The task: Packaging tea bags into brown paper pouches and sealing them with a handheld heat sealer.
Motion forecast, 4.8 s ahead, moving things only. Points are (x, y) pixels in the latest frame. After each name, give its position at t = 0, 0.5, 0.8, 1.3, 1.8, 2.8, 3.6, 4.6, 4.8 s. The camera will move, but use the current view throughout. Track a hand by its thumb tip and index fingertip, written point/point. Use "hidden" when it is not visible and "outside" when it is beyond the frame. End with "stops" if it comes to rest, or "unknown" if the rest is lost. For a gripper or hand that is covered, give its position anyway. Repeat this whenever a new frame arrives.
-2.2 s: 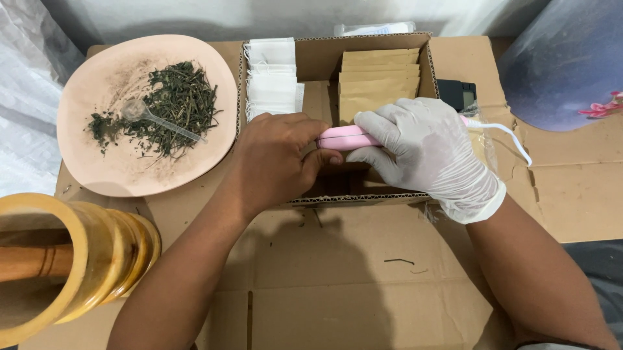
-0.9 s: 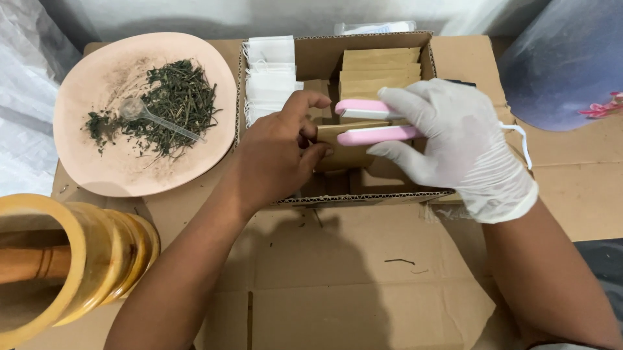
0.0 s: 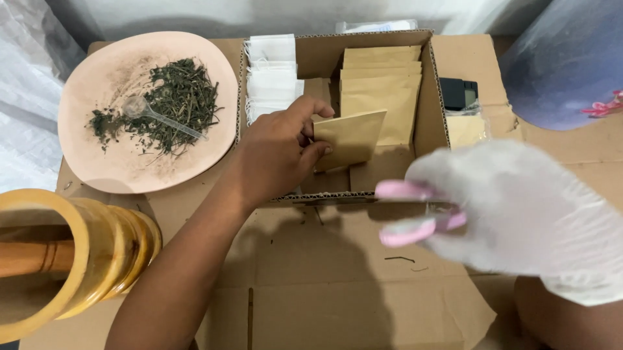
pink handheld heat sealer: (433, 211) (397, 239) (402, 234) stops
brown paper pouch: (349, 140) (347, 142) (348, 139) (360, 120) (379, 120) (388, 121) (383, 124) (376, 114) (376, 114)
left hand: (327, 150)/(327, 117) (323, 150)/(324, 122) (320, 147)/(325, 117) (326, 141)/(322, 110) (336, 147)/(329, 117) (338, 113)/(344, 101) (344, 126)/(344, 101) (284, 134)/(287, 120) (301, 146)/(302, 130)
right hand: (437, 220)/(450, 219) (460, 239)/(351, 264) (382, 231)/(397, 235) (383, 134)/(371, 120) (408, 107)/(386, 99) (403, 104)/(384, 96) (392, 120)/(385, 94) (367, 141)/(359, 112) (360, 151)/(353, 121)

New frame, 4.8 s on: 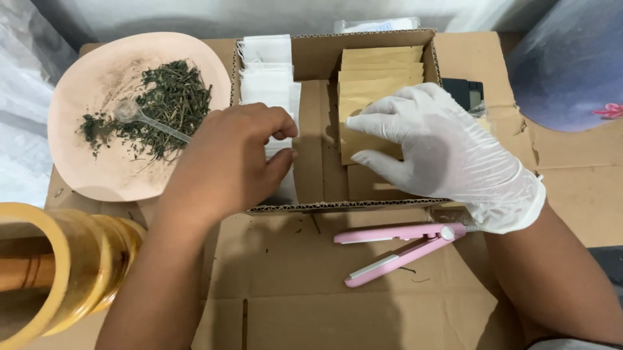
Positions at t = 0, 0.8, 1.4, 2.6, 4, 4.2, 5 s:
brown paper pouch: (496, 135) (496, 135) (496, 135) (497, 149) (556, 141) (476, 102) (372, 124)
left hand: (295, 154)/(297, 137) (413, 179)/(400, 161) (403, 160)/(388, 148) (397, 165)/(384, 155) (393, 136)/(393, 121) (351, 92)/(344, 61) (403, 149)/(350, 38)
right hand: (358, 159)/(351, 127) (462, 163)/(452, 172) (461, 198)/(465, 200) (489, 204)/(461, 183) (583, 99)/(596, 81) (504, 69)/(528, 7) (375, 76)/(394, 58)

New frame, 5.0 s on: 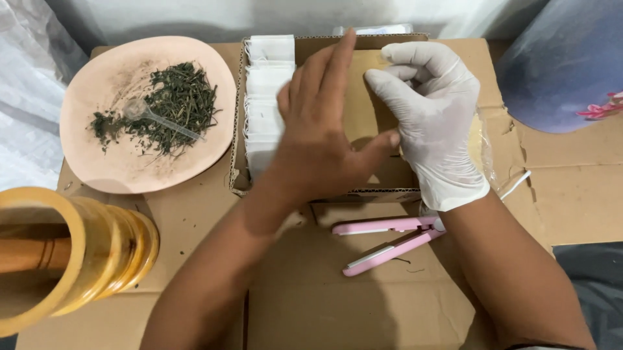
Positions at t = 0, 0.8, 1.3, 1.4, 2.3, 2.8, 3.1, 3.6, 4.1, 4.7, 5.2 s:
brown paper pouch: (368, 105) (352, 116) (339, 114) (333, 122) (344, 137) (341, 139) (332, 131) (328, 135) (329, 135) (321, 144) (326, 153)
left hand: (397, 137)/(349, 36) (360, 143)/(338, 65) (351, 132)/(322, 51) (337, 139)/(315, 65) (324, 148)/(331, 110) (321, 144)/(327, 105) (317, 130)/(316, 96) (316, 128)/(325, 107) (317, 130)/(324, 111) (306, 132)/(311, 132) (316, 138)/(314, 125)
right hand: (371, 72)/(388, 55) (348, 97)/(352, 75) (358, 98)/(357, 75) (346, 104)/(351, 80) (331, 121)/(343, 84) (328, 122)/(341, 83) (332, 120)/(338, 101) (335, 117)/(339, 115) (334, 118)/(335, 113) (325, 132)/(324, 121) (331, 132)/(336, 134)

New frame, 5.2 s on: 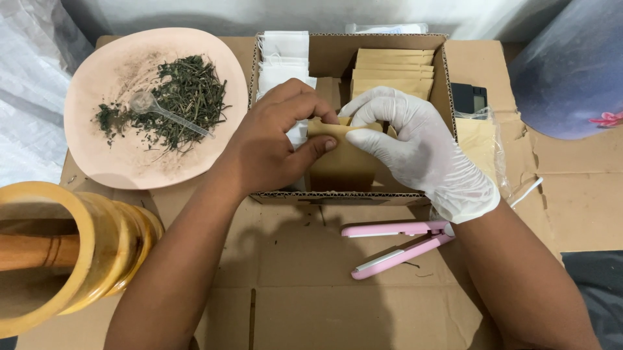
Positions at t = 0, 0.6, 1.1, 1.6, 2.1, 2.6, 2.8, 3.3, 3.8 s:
brown paper pouch: (343, 155) (341, 150) (347, 145) (351, 154) (356, 186) (366, 183) stops
left hand: (333, 140)/(332, 126) (334, 144)/(332, 127) (329, 140)/(336, 108) (332, 141)/(328, 113) (326, 148)/(326, 136) (324, 139)/(322, 129) (319, 140)/(320, 133) (271, 148)/(277, 146) (286, 144)/(301, 150)
right hand: (349, 133)/(354, 136) (350, 131)/(348, 132) (360, 125)/(350, 115) (361, 130)/(344, 103) (391, 213)/(360, 188) (384, 206)/(358, 183) (385, 204)/(359, 180) (353, 162)/(334, 149) (355, 161)/(338, 143)

